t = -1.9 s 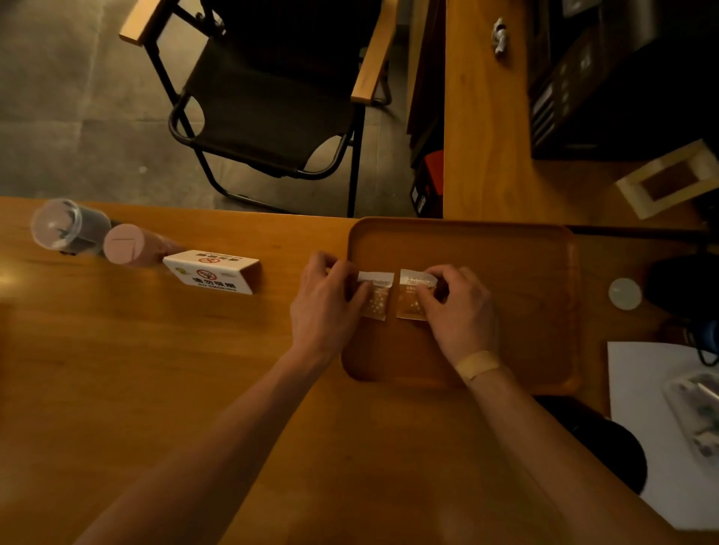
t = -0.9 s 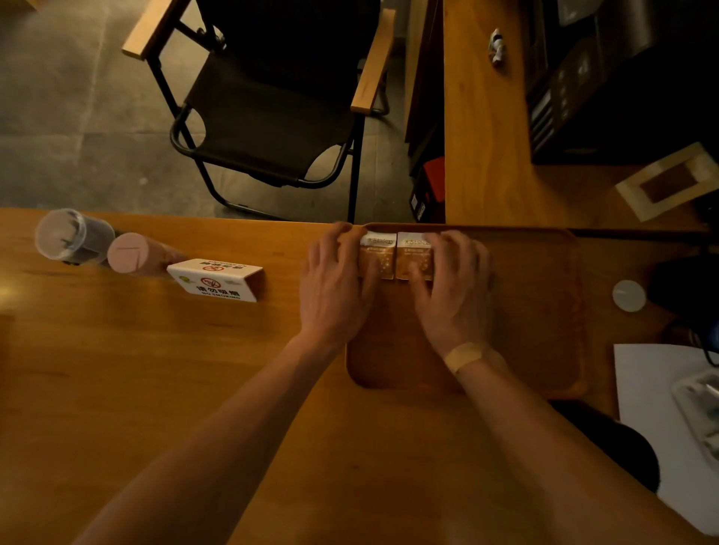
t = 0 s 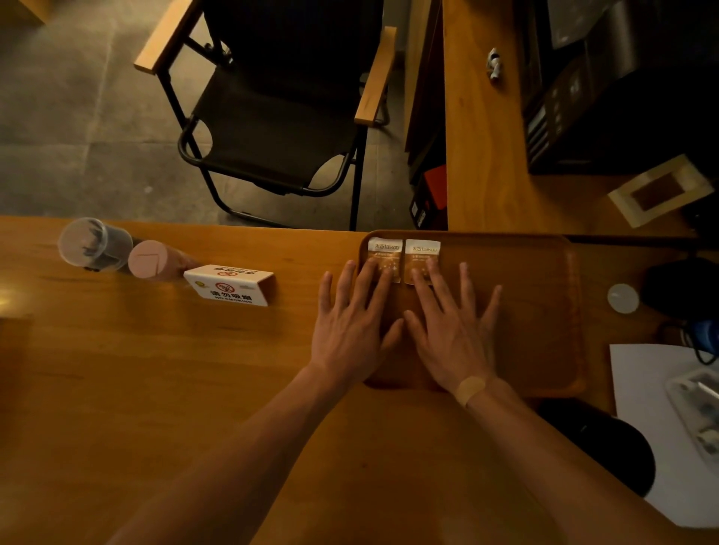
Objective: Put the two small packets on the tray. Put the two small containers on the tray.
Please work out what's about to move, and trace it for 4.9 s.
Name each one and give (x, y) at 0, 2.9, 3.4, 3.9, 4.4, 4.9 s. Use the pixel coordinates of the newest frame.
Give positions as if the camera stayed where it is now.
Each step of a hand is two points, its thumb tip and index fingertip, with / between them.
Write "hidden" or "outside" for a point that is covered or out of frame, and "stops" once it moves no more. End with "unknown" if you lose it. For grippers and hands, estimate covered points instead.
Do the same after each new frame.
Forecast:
clear plastic container with dark contents: (97, 245) (97, 245) (97, 245) (118, 246) (87, 260) (17, 313)
pink-lidded toothpick container: (160, 261) (160, 261) (160, 261) (162, 265) (144, 273) (101, 351)
left hand: (402, 318)/(384, 268) (13, 485)/(50, 434) (52, 299)/(45, 246) (112, 278)/(119, 211) (95, 295)/(84, 225) (41, 357)/(14, 263)
right hand: (407, 311)/(419, 267) (151, 473)/(173, 434) (151, 324)/(160, 277) (163, 280)/(155, 233) (145, 293)/(137, 247) (92, 366)/(106, 316)

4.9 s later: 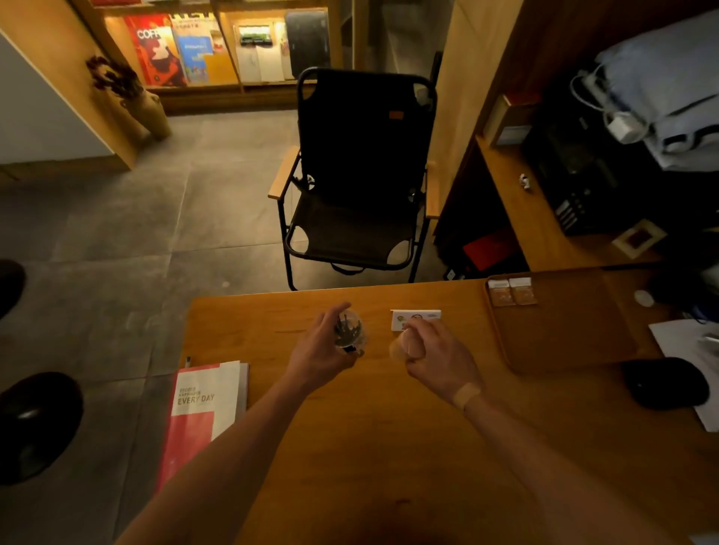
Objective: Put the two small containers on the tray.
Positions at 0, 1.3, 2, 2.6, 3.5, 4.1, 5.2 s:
clear plastic container with dark contents: (348, 331) (636, 462) (614, 393) (569, 353) (578, 294) (577, 292) (587, 286)
pink-lidded toothpick container: (408, 344) outside (697, 424) (631, 361) (611, 294) (608, 292) (621, 283)
left hand: (359, 358)/(348, 303) (644, 496)/(631, 418) (617, 425)/(612, 368) (574, 380)/(558, 327) (578, 315)/(568, 273) (575, 312)/(569, 272) (600, 327)/(584, 288)
right hand: (407, 352)/(407, 324) outside (690, 430)/(684, 394) (626, 372)/(619, 338) (614, 308)/(601, 280) (610, 308)/(599, 279) (634, 315)/(622, 286)

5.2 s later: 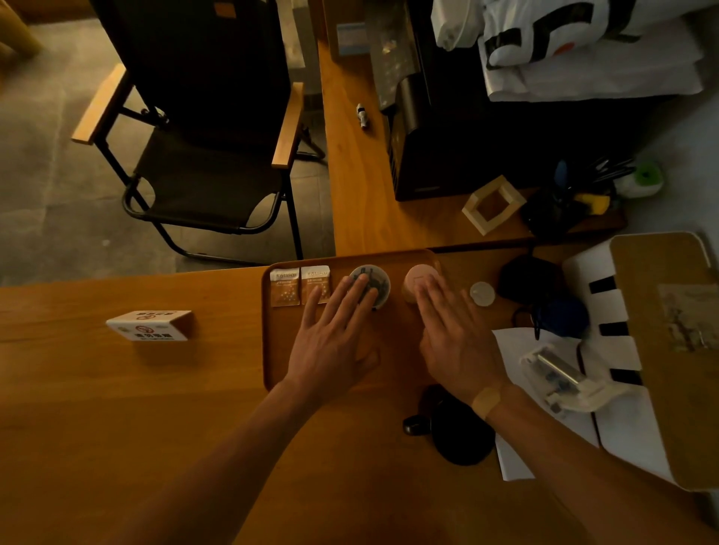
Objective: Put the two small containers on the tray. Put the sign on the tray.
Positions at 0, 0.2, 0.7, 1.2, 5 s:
clear plastic container with dark contents: (371, 287) (372, 276) (375, 267) stops
pink-lidded toothpick container: (420, 282) (424, 272) (425, 263) stops
left hand: (378, 346)/(369, 289) (381, 334)/(370, 277) (382, 325)/(372, 266) (377, 325)/(371, 270) unknown
right hand: (428, 329)/(425, 286) (432, 320)/(429, 275) (437, 313)/(431, 264) (443, 309)/(437, 264) unknown

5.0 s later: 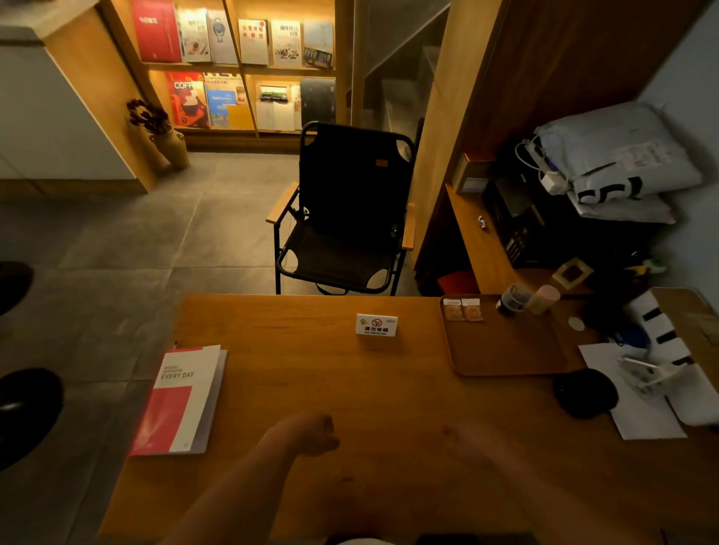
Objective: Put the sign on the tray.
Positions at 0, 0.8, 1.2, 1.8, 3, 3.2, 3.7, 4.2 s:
white no-smoking sign: (376, 325) (376, 325) (376, 325) (378, 325) (466, 342) (475, 344) stops

